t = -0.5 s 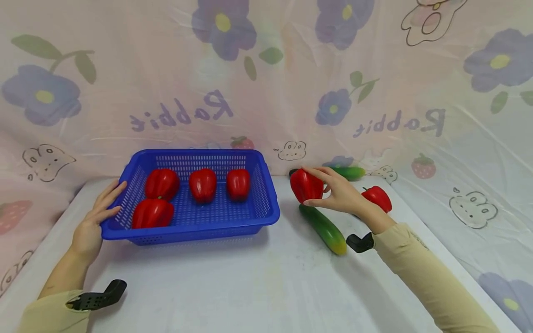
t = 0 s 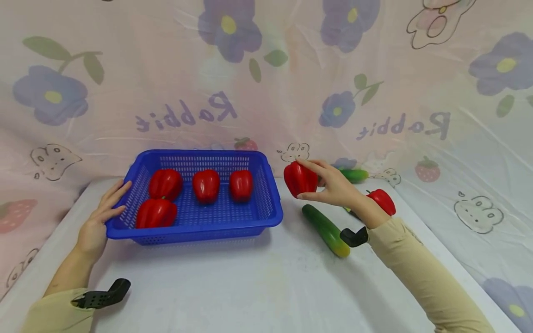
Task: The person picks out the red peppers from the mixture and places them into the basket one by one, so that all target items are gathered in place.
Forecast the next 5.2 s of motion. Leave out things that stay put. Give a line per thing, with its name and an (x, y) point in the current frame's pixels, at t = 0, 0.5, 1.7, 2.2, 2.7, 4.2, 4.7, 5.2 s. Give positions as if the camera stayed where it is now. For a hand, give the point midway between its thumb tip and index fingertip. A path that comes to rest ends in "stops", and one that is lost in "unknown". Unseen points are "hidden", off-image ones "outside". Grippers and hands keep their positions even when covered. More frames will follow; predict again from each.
red bell pepper: (301, 179) (286, 168) (249, 161) (238, 171) (231, 178) (209, 200) (202, 210) (202, 210)
right hand: (301, 178) (286, 168) (246, 160) (232, 168) (224, 175) (199, 199) (195, 198) (201, 195)

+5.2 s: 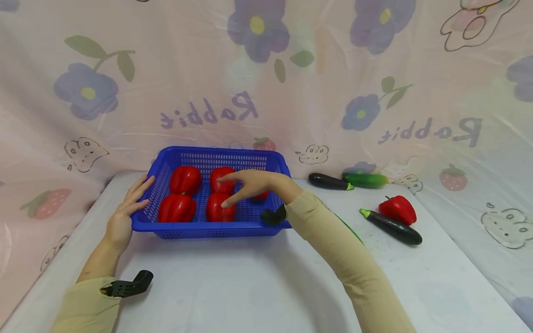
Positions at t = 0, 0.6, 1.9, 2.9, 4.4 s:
right hand: (221, 194) (231, 186) (279, 182) (316, 184) (360, 203)

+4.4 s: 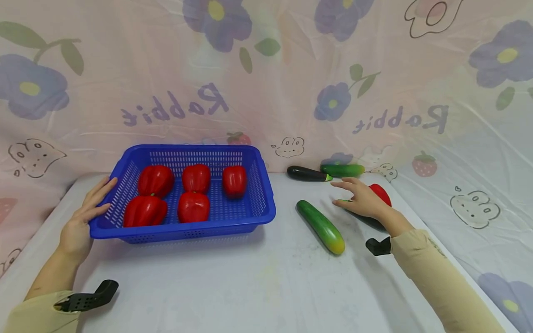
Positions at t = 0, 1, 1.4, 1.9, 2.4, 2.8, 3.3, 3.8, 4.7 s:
red bell pepper: (376, 196) (376, 196) (376, 196) (372, 196) (371, 197) (370, 197) (369, 197) (365, 190) (355, 185)
right hand: (336, 194) (357, 196) (363, 198) (368, 196) (372, 197) (372, 197) (371, 197) (366, 190) (356, 184)

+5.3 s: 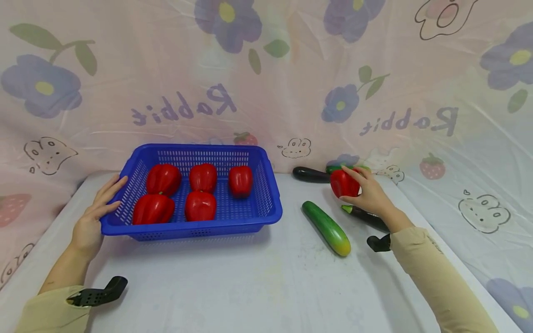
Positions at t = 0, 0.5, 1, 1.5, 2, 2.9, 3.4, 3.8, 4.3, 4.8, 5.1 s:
red bell pepper: (345, 183) (332, 180) (322, 179) (315, 178) (306, 176) (289, 167) (270, 170) (260, 180) (251, 189) (250, 194) (250, 196)
right hand: (346, 183) (334, 180) (324, 180) (316, 180) (309, 178) (291, 168) (272, 171) (260, 179) (248, 191) (247, 195) (246, 196)

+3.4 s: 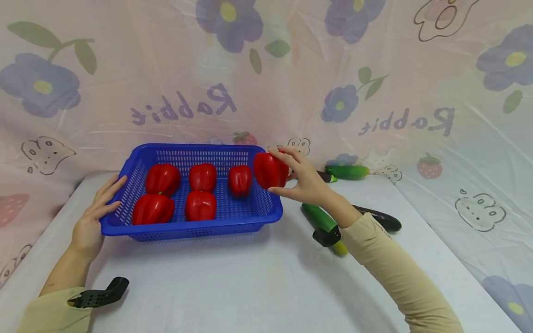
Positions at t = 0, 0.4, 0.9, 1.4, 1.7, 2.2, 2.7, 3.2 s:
red bell pepper: (271, 170) (261, 179) (252, 189) (251, 194) (251, 196) (247, 200) (244, 202) (243, 204)
right hand: (273, 171) (261, 179) (249, 191) (247, 195) (246, 196) (243, 201) (240, 200) (240, 197)

